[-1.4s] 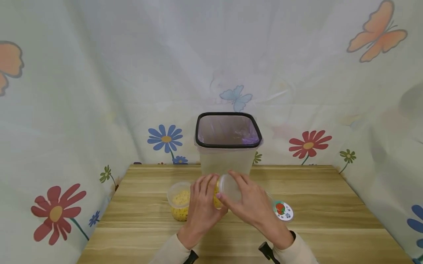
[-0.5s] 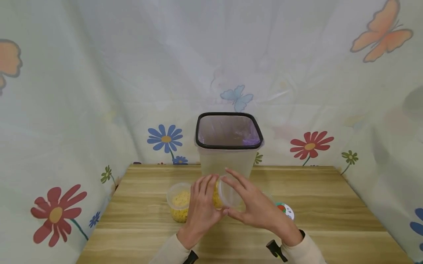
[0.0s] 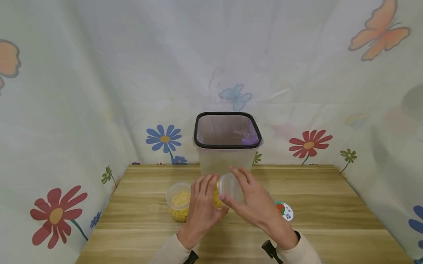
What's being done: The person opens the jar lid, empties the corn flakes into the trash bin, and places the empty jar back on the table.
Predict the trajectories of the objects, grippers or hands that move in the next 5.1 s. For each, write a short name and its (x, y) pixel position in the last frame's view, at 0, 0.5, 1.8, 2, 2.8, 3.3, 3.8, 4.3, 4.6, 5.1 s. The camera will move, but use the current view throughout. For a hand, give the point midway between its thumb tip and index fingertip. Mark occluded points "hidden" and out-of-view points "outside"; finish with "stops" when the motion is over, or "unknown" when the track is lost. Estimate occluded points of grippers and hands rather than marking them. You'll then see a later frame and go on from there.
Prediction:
clear plastic cereal jar: (216, 193) (219, 193) (217, 194) (216, 194) (214, 194) (212, 193) (208, 192) (203, 189) stops
round translucent jar lid: (231, 189) (234, 190) (232, 191) (231, 191) (229, 193) (233, 193) (241, 197) (241, 206) (237, 212) (233, 218)
left hand: (227, 188) (230, 189) (228, 187) (227, 188) (224, 189) (221, 190) (213, 188) (208, 186) stops
right hand: (228, 179) (231, 181) (226, 183) (227, 181) (224, 189) (228, 190) (235, 192) (236, 201) (232, 209) (229, 216)

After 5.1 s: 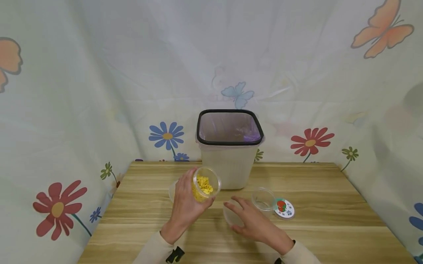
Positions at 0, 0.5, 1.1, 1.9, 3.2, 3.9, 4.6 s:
clear plastic cereal jar: (204, 185) (205, 185) (205, 186) (202, 181) (199, 159) (198, 143) (200, 128)
left hand: (209, 181) (210, 181) (211, 183) (207, 177) (204, 157) (203, 140) (206, 127)
right hand: (231, 213) (230, 215) (229, 215) (226, 205) (235, 169) (244, 143) (250, 125)

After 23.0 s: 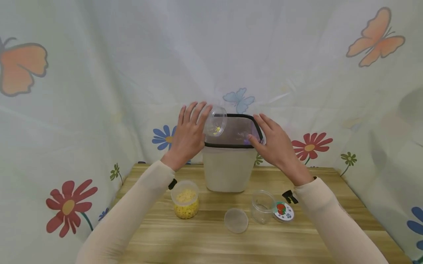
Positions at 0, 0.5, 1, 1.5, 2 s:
clear plastic cereal jar: (213, 122) (210, 129) (208, 143) (206, 160) (209, 176)
left hand: (210, 119) (207, 127) (208, 142) (208, 160) (212, 176)
right hand: (254, 126) (250, 139) (248, 154) (245, 166) (242, 179)

